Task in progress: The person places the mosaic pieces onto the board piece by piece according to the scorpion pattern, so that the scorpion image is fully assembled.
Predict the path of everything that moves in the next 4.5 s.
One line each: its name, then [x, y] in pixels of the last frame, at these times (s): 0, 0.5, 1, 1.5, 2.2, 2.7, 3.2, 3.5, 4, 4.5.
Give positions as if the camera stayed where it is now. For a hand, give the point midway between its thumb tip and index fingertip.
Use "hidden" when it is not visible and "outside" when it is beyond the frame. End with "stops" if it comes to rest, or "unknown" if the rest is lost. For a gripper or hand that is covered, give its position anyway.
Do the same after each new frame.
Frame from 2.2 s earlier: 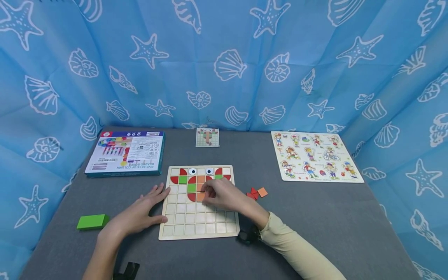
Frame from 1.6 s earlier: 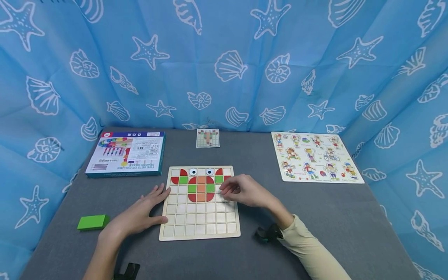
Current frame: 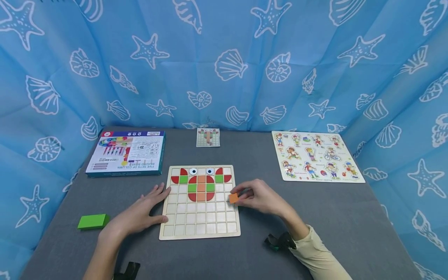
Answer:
orange square tile: [233, 198] [206, 206] [201, 206] stops
red quarter-circle tile: [251, 196] [251, 196] [251, 196] [251, 196] [250, 196] [249, 197] [233, 205] [223, 213] [204, 219] [201, 217]
right hand: [239, 199] [211, 208] [207, 207] [227, 198] [253, 196] [252, 199] [235, 208] [225, 216] [211, 222] [207, 221]

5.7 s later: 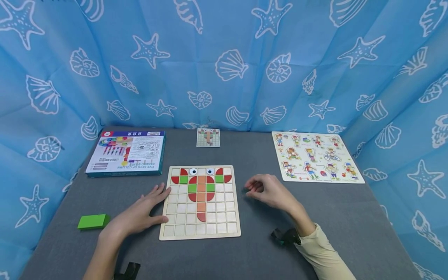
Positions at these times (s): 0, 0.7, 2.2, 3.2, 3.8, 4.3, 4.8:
red triangle tile: [253, 189] [254, 190] [211, 220] stops
red triangle tile: [257, 197] [257, 197] [257, 197] [257, 198] [256, 198] [237, 209] [214, 226]
right hand: [250, 192] [258, 192] [214, 217] [260, 198] [260, 200] [242, 211] [220, 228]

